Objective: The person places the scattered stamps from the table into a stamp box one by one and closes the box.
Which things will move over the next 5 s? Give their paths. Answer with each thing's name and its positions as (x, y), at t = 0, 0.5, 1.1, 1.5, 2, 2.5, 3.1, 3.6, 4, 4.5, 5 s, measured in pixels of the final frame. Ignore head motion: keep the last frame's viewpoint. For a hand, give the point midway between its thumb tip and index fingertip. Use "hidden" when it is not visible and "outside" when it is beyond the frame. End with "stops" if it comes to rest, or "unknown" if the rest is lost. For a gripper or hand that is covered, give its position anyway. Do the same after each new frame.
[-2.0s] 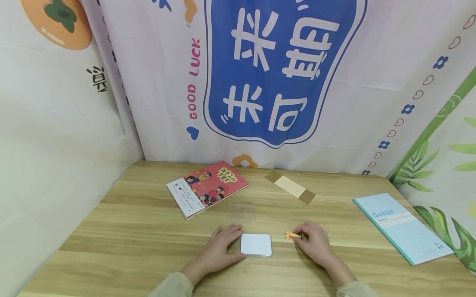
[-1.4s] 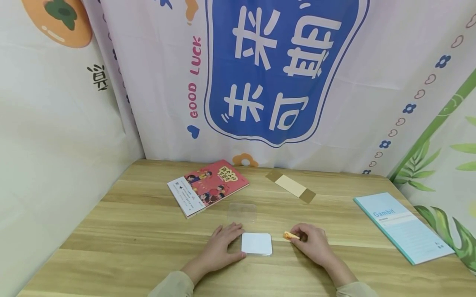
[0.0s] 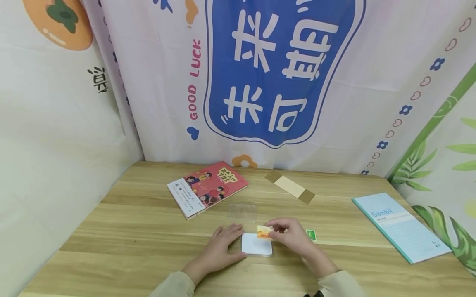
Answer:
orange and yellow stamp: (265, 232) (252, 240) (251, 244) stops
right hand: (260, 230) (247, 236) (247, 238) (246, 239) (245, 239) (250, 230) (299, 218) (308, 229) stops

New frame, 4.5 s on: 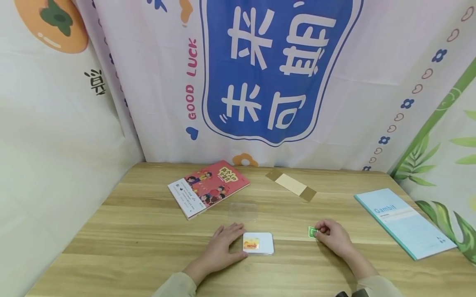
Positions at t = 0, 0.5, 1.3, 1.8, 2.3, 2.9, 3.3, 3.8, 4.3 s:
green stamp: (313, 232) (313, 232) (308, 230) (285, 228) (270, 237) (268, 242) stops
right hand: (308, 231) (309, 230) (303, 226) (280, 224) (264, 233) (262, 240) unknown

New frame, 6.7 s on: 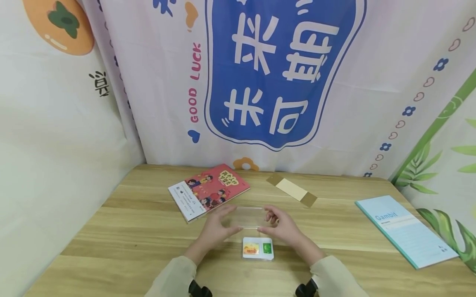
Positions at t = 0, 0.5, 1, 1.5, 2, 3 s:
clear plastic box lid: (250, 218) (256, 225) (258, 238) (258, 244) (258, 246) (258, 248)
left hand: (233, 216) (240, 223) (241, 236) (241, 240) (241, 244) (242, 246)
right hand: (254, 218) (261, 225) (264, 238) (263, 243) (263, 247) (263, 248)

